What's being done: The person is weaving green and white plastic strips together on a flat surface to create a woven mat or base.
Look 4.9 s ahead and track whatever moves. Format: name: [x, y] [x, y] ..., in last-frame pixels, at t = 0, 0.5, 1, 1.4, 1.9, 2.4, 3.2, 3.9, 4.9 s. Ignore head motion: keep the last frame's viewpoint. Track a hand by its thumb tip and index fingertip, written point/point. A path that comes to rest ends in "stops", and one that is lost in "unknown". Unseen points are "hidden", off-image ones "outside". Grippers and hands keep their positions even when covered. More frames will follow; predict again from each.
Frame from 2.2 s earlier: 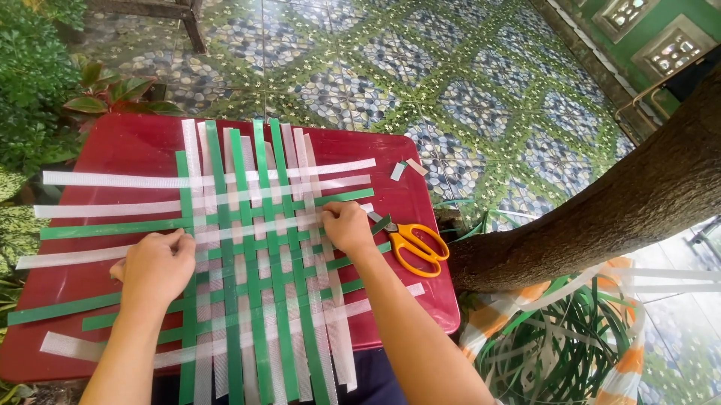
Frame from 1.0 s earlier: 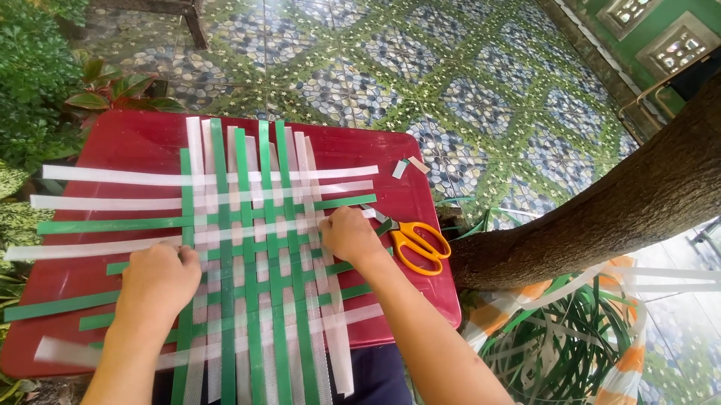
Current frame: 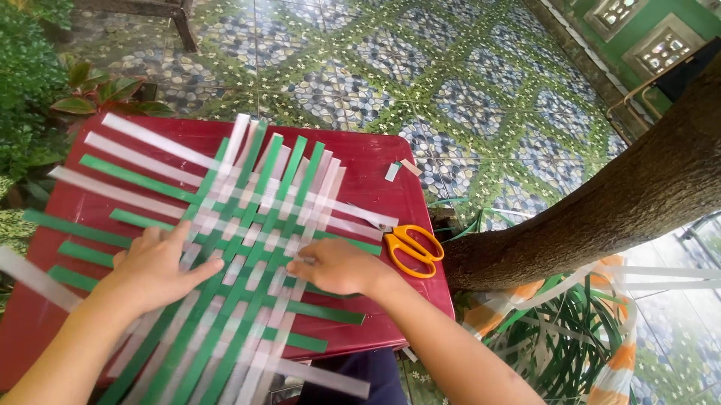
green and white woven mat: [229, 258] [214, 259] [217, 273] [216, 275] [219, 275] [218, 273] [220, 274] [221, 273] [201, 243]
left hand: [223, 260]/[190, 219] [252, 315]/[215, 234] [263, 317]/[233, 244] [263, 317]/[232, 244] [263, 316]/[233, 246] [263, 316]/[233, 246] [264, 316]/[234, 244] [274, 297]/[232, 241] [180, 332]/[194, 292]
right hand: [285, 263]/[297, 262] [295, 244]/[290, 227] [269, 283]/[284, 230] [287, 270]/[288, 234] [305, 263]/[299, 239] [302, 261]/[297, 244] [297, 342]/[293, 251] [287, 309]/[291, 246] [270, 297]/[277, 244]

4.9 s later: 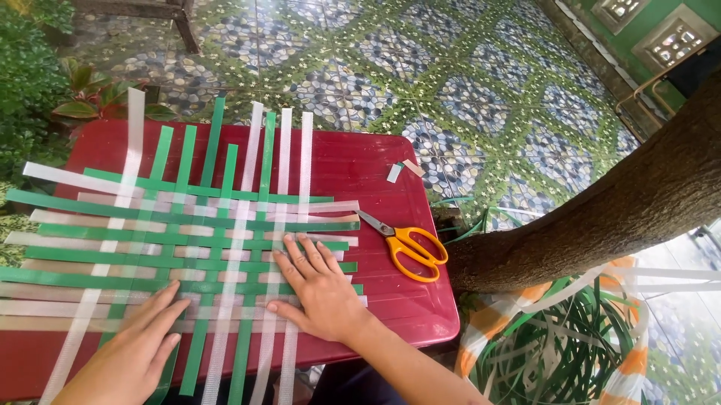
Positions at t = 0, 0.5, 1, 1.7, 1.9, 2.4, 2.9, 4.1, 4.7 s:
green and white woven mat: [197, 250] [190, 250] [174, 241] [180, 257] [181, 259] [177, 263] [166, 262] [166, 297] [165, 299]
left hand: [178, 340]/[191, 299] outside/[236, 330] [185, 350]/[172, 301] [222, 326]/[205, 283] [257, 293]/[245, 243] [278, 301]/[262, 239] [278, 295]/[258, 237] [283, 339]/[264, 272] [284, 326]/[265, 267]
right hand: [267, 306]/[274, 251] [263, 306]/[273, 255] [256, 343]/[277, 276] [270, 314]/[280, 254] [272, 315]/[278, 256] [314, 278]/[308, 259] [545, 326]/[591, 344] [460, 362]/[485, 365] [462, 367]/[463, 376]

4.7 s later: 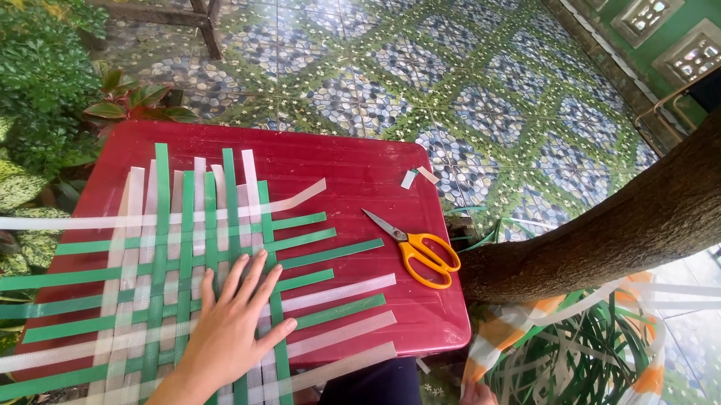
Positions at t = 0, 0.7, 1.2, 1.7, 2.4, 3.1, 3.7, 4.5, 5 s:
long white plastic strip: hidden hidden hidden [546, 358] [409, 256] [545, 224] [505, 171] [413, 199] [327, 250]
left hand: [298, 323]/[282, 264] [297, 321]/[282, 263] [298, 321]/[282, 263] [297, 320]/[281, 262] [296, 320]/[280, 263] [284, 338]/[277, 274] [286, 304]/[278, 240] [276, 344]/[273, 264] [281, 346]/[281, 263]
right hand: [471, 375]/[472, 385] [477, 351]/[506, 357] [498, 356]/[521, 368] [525, 374]/[517, 376] [417, 323]/[398, 335] [512, 275]/[489, 253] [473, 254]/[458, 234] [419, 255]/[404, 262] [323, 242]/[325, 213]

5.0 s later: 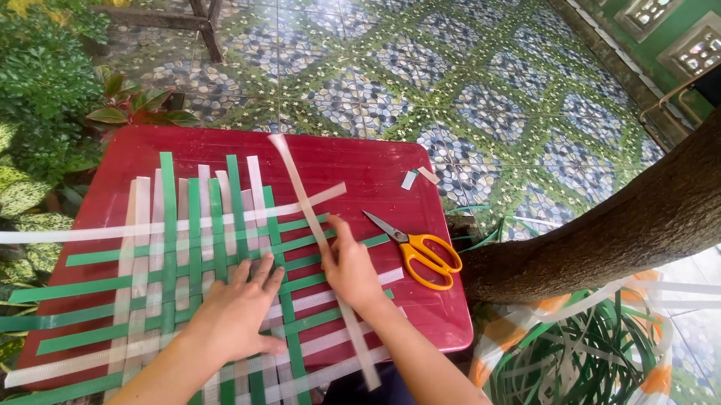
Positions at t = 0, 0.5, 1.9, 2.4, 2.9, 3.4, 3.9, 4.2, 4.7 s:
long white plastic strip: [327, 254] [320, 252] [342, 232] [328, 261] [328, 275] [333, 256] [335, 251] [333, 246] [339, 243]
left hand: [281, 351]/[282, 268] [292, 246]/[290, 228] [303, 248]/[295, 229] [303, 246]/[288, 209] [299, 250]/[293, 216] [305, 282]/[310, 244] [315, 286]/[305, 274] [318, 287]/[310, 276] [314, 285]/[304, 281]
right hand: [323, 246]/[325, 217] [314, 254]/[307, 233] [355, 232]/[338, 225] [322, 255]/[321, 249] [337, 292]/[336, 272] [355, 276]/[344, 267] [378, 278]/[364, 255] [394, 272]/[383, 261] [399, 254]/[383, 251]

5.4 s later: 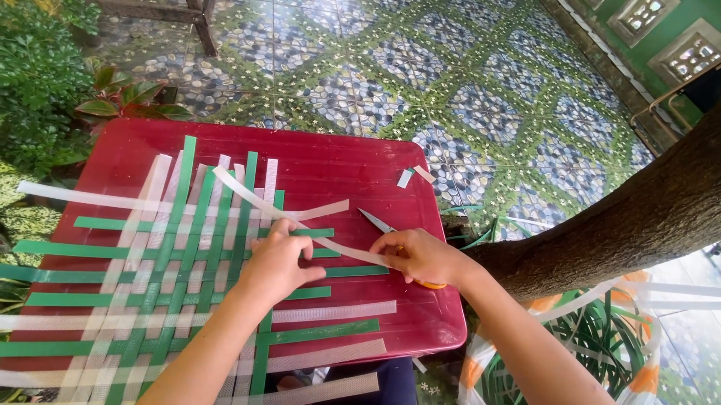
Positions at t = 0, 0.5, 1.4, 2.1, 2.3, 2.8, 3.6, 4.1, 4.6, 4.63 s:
green and white woven mat: [181, 286] [180, 286] [179, 287] [182, 287] [183, 287] [183, 286] [180, 288] [189, 288] [201, 288] [201, 288]
long white plastic strip: [329, 244] [331, 241] [332, 246] [331, 240] [329, 238] [332, 240] [329, 249] [330, 251] [316, 255] [316, 255]
left hand: [320, 274]/[307, 264] [319, 286]/[312, 273] [322, 282]/[313, 273] [320, 253]/[314, 257] [319, 252]/[315, 247] [318, 252]/[316, 251] [305, 281]/[308, 252] [306, 290]/[310, 264] [317, 273]/[312, 237] [317, 273]/[312, 240]
right hand: [388, 258]/[374, 258] [385, 265]/[380, 262] [385, 266]/[381, 260] [377, 256]/[374, 258] [378, 259]/[377, 256] [378, 259]/[376, 258] [391, 296]/[387, 259] [386, 292]/[372, 282] [344, 310]/[338, 299] [344, 310]/[338, 296]

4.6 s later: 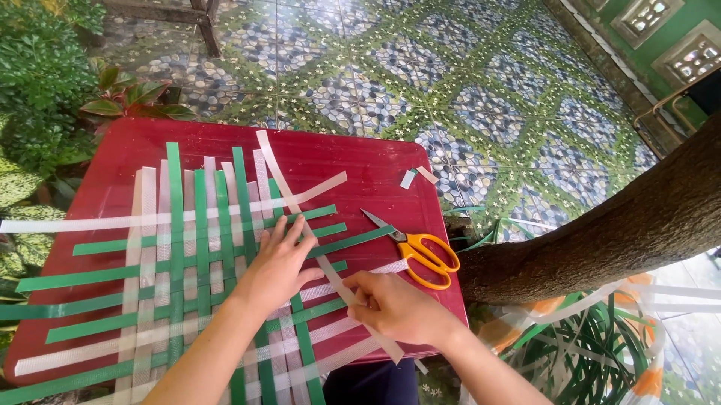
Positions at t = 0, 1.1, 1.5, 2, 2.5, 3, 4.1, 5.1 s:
long white plastic strip: [319, 254] [316, 251] [314, 245] [314, 243] [311, 240] [307, 238] [308, 242] [312, 247]
left hand: [319, 272]/[314, 239] [329, 265]/[329, 254] [330, 271]/[329, 251] [328, 273]/[326, 253] [328, 263]/[337, 255] [318, 255]/[343, 232] [306, 268]/[347, 242] [343, 284]/[331, 269]
right hand: [347, 310]/[341, 295] [367, 314]/[346, 305] [378, 284]/[342, 300] [358, 264]/[343, 267] [361, 254]/[347, 239] [387, 264]/[384, 256] [374, 265]/[380, 265] [386, 297]/[380, 296]

